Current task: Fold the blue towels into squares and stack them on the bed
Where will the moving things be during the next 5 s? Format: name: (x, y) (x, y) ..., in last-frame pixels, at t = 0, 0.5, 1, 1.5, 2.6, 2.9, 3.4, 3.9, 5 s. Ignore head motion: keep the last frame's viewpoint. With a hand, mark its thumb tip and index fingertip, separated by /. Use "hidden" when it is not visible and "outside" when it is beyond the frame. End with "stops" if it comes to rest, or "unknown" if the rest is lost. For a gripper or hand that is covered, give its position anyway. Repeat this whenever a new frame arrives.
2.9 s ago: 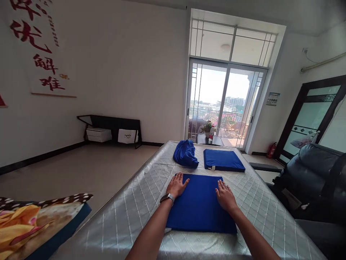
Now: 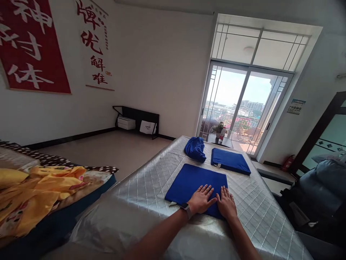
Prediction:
left hand: (215, 199)/(213, 189) (185, 191)/(180, 181) (183, 192)/(182, 181) (224, 209)/(222, 197) (186, 201)/(178, 184) (187, 201)/(178, 184) (188, 202)/(178, 185) (205, 197)/(200, 185) (187, 182)/(182, 175)
right hand: (218, 196)/(222, 188) (217, 195)/(222, 188) (217, 208)/(222, 198) (220, 211)/(221, 199) (215, 207)/(222, 198) (216, 208)/(222, 198) (216, 194)/(221, 187) stops

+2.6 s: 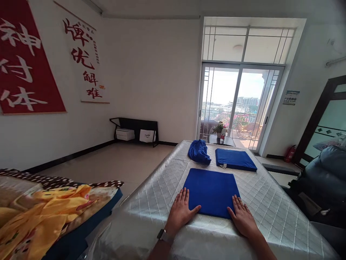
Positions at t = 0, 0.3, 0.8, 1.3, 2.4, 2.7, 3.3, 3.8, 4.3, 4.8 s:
left hand: (199, 205)/(188, 190) (199, 206)/(188, 190) (200, 207)/(187, 191) (216, 199)/(209, 188) (197, 186)/(190, 180) (197, 187)/(190, 179) (196, 187)/(190, 180) (223, 189)/(218, 181) (216, 181)/(211, 174) (200, 175)/(193, 171)
right hand: (228, 209)/(233, 197) (229, 209)/(233, 198) (227, 195)/(230, 187) (228, 195)/(230, 187) (227, 195)/(230, 187) (228, 190)/(230, 183) (226, 181)/(229, 176) stops

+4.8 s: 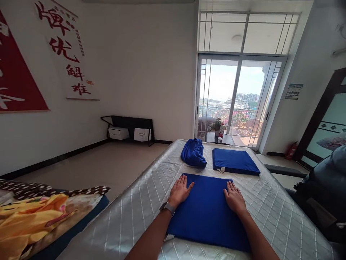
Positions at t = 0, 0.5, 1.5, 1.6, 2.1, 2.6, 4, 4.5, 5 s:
left hand: (193, 183)/(186, 177) (193, 183)/(186, 177) (234, 190)/(230, 182) (230, 188)/(226, 181) (196, 181)/(190, 174) (196, 180)/(189, 174) (195, 181)/(190, 174) (230, 194)/(229, 186) (206, 189)/(203, 181)

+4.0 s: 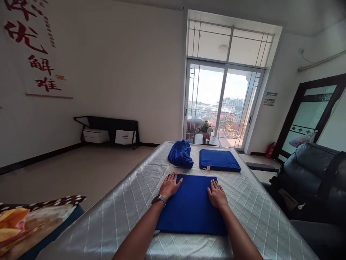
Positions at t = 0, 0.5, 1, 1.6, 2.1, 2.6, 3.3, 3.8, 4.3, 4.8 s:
left hand: (182, 180)/(177, 174) (214, 189)/(213, 182) (192, 187)/(189, 180) (177, 185)/(172, 179) (177, 185)/(172, 178) (177, 185)/(172, 178) (204, 191)/(200, 183) (184, 196)/(180, 188) (172, 197)/(166, 188) (172, 197)/(166, 188)
right hand: (209, 189)/(212, 181) (210, 192)/(211, 182) (209, 189)/(212, 181) (209, 189)/(212, 181) (209, 190)/(212, 182) (209, 198)/(213, 189) (211, 199)/(214, 189) (209, 198)/(213, 189) (209, 198)/(213, 189) (210, 201)/(213, 191)

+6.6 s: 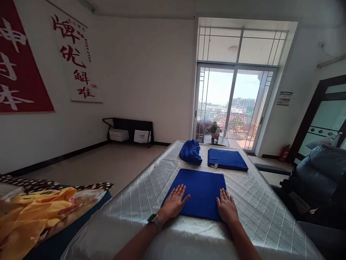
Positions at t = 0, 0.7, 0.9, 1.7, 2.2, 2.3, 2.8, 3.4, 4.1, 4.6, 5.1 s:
left hand: (189, 198)/(187, 188) (182, 199)/(179, 188) (182, 199)/(178, 188) (219, 222)/(220, 205) (193, 226)/(191, 210) (186, 226)/(184, 209) (180, 223)/(179, 209) (180, 223)/(181, 209) (182, 223)/(180, 210) (220, 198)/(217, 189) (184, 186)/(178, 180)
right hand: (218, 199)/(220, 190) (217, 206)/(220, 196) (216, 210)/(220, 199) (218, 212)/(220, 200) (217, 211)/(220, 199) (217, 211)/(220, 199) (217, 211)/(220, 199) (219, 208)/(220, 198) (217, 197)/(220, 189) stops

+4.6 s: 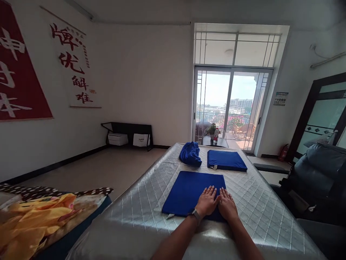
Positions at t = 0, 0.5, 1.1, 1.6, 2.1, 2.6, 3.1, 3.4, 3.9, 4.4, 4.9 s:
left hand: (220, 199)/(217, 190) (184, 189)/(179, 182) (184, 189)/(178, 182) (184, 189)/(178, 182) (186, 188)/(179, 181) (219, 185)/(215, 179) (191, 179)/(186, 174) (188, 177)/(183, 173) (187, 176)/(182, 172) (186, 179)/(183, 175) (206, 177)/(203, 173)
right hand: (220, 200)/(220, 191) (218, 199)/(220, 190) (218, 195)/(220, 187) (216, 184)/(219, 179) (216, 184)/(219, 179) (218, 186)/(219, 179) (217, 185)/(219, 179) (217, 185)/(219, 179) (214, 178)/(217, 174) stops

